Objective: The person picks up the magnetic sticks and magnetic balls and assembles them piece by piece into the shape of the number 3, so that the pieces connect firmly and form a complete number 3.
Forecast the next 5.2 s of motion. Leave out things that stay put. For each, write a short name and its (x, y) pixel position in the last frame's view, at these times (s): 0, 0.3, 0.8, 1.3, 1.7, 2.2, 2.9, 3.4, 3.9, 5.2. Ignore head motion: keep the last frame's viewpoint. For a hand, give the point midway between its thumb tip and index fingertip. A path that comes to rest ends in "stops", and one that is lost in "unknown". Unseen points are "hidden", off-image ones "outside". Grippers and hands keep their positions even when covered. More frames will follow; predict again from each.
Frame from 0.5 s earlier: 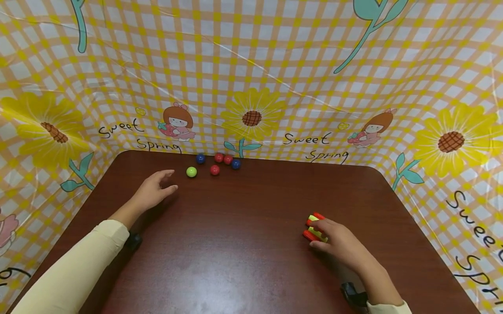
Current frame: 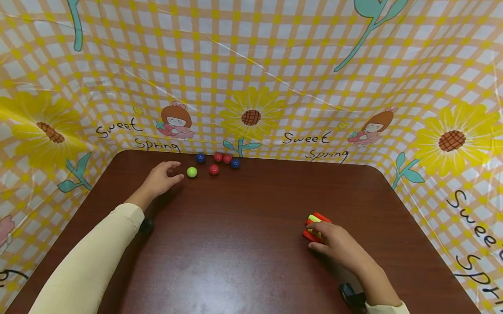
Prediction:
lime green magnetic ball: (192, 172) (192, 172) (192, 172) (192, 173) (191, 175) (196, 183) (210, 206) (221, 228) (229, 248) (230, 256)
orange-red magnetic stick: (310, 237) (311, 238) (310, 240) (311, 242) (312, 243) (312, 241) (301, 239) (280, 242) (260, 252) (248, 256)
left hand: (196, 169) (201, 167) (207, 170) (208, 170) (208, 172) (214, 182) (227, 205) (238, 227) (246, 247) (248, 257)
right hand: (320, 236) (321, 236) (322, 238) (322, 240) (323, 242) (322, 241) (310, 239) (291, 242) (271, 252) (258, 256)

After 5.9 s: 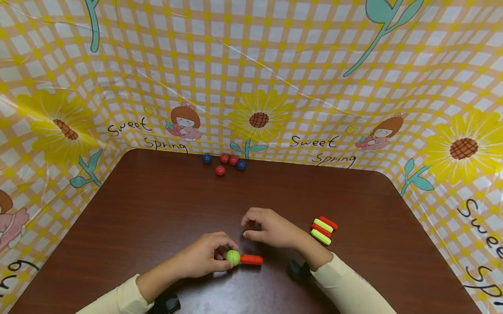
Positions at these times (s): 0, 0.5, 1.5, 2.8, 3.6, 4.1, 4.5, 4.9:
lime green magnetic ball: (233, 257) (232, 256) (232, 253) (230, 255) (227, 248) (228, 246) (231, 249) (234, 253)
orange-red magnetic stick: (251, 260) (250, 259) (250, 256) (249, 258) (246, 251) (247, 248) (249, 251) (252, 255)
red magnetic ball: (220, 170) (220, 170) (219, 171) (237, 190) (272, 224) (269, 247) (267, 253) (269, 257)
right hand: (257, 229) (246, 196) (230, 172) (249, 190) (284, 224) (284, 247) (280, 252) (282, 256)

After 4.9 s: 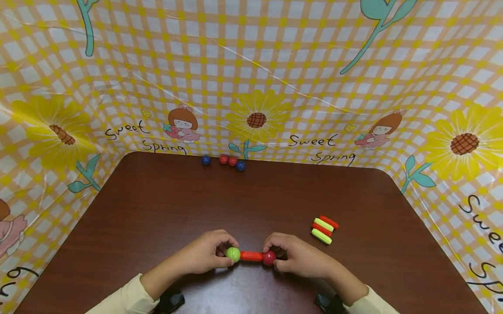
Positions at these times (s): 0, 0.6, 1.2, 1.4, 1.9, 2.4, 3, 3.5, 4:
neon yellow magnetic stick: (321, 236) (321, 236) (321, 236) (321, 236) (321, 236) (320, 242) (315, 241) (300, 237) (286, 234)
right hand: (282, 257) (283, 259) (313, 239) (324, 237) (331, 237) (330, 241) (324, 241) (310, 234) (297, 231)

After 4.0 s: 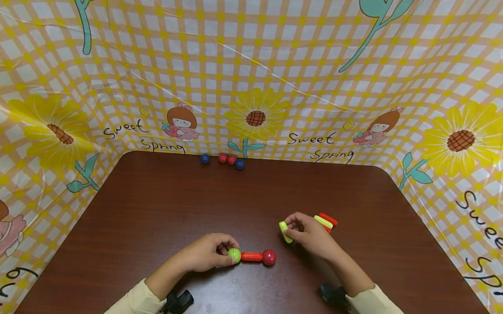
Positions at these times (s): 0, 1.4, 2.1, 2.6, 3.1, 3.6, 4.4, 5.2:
neon yellow magnetic stick: (286, 232) (268, 238) stops
left hand: (252, 254) (252, 253) (252, 254) (244, 238) (228, 186) (226, 159) (223, 161) (229, 166)
right hand: (297, 228) (279, 236) stops

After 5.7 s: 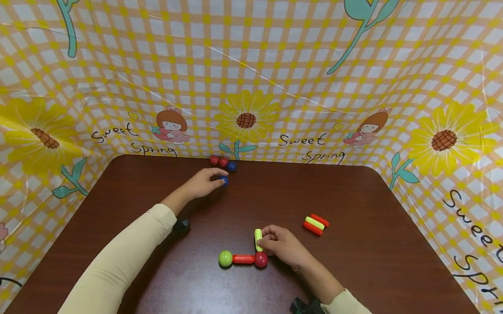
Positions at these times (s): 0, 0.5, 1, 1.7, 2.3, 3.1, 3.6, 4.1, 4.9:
blue magnetic ball: (224, 181) (243, 193) (255, 211) (257, 222) (257, 223) (257, 223) (253, 226) (256, 225) (258, 226)
left hand: (240, 177) (259, 191) (271, 209) (273, 219) (255, 231) (245, 258) stops
right hand: (271, 238) (271, 238) (271, 237) (271, 238) (271, 238) (272, 237) (271, 237) (273, 237) (295, 225)

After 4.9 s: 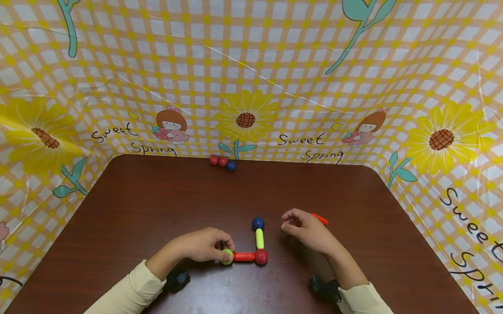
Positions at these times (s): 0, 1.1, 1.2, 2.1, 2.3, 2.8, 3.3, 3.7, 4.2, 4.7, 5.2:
orange-red magnetic stick: hidden (308, 227) (308, 227) (299, 229) (292, 226) (262, 211) (243, 215) (241, 220) stops
right hand: (294, 223) (321, 224) (320, 226) (310, 227) (303, 224) (274, 211) (255, 213) (252, 218) stops

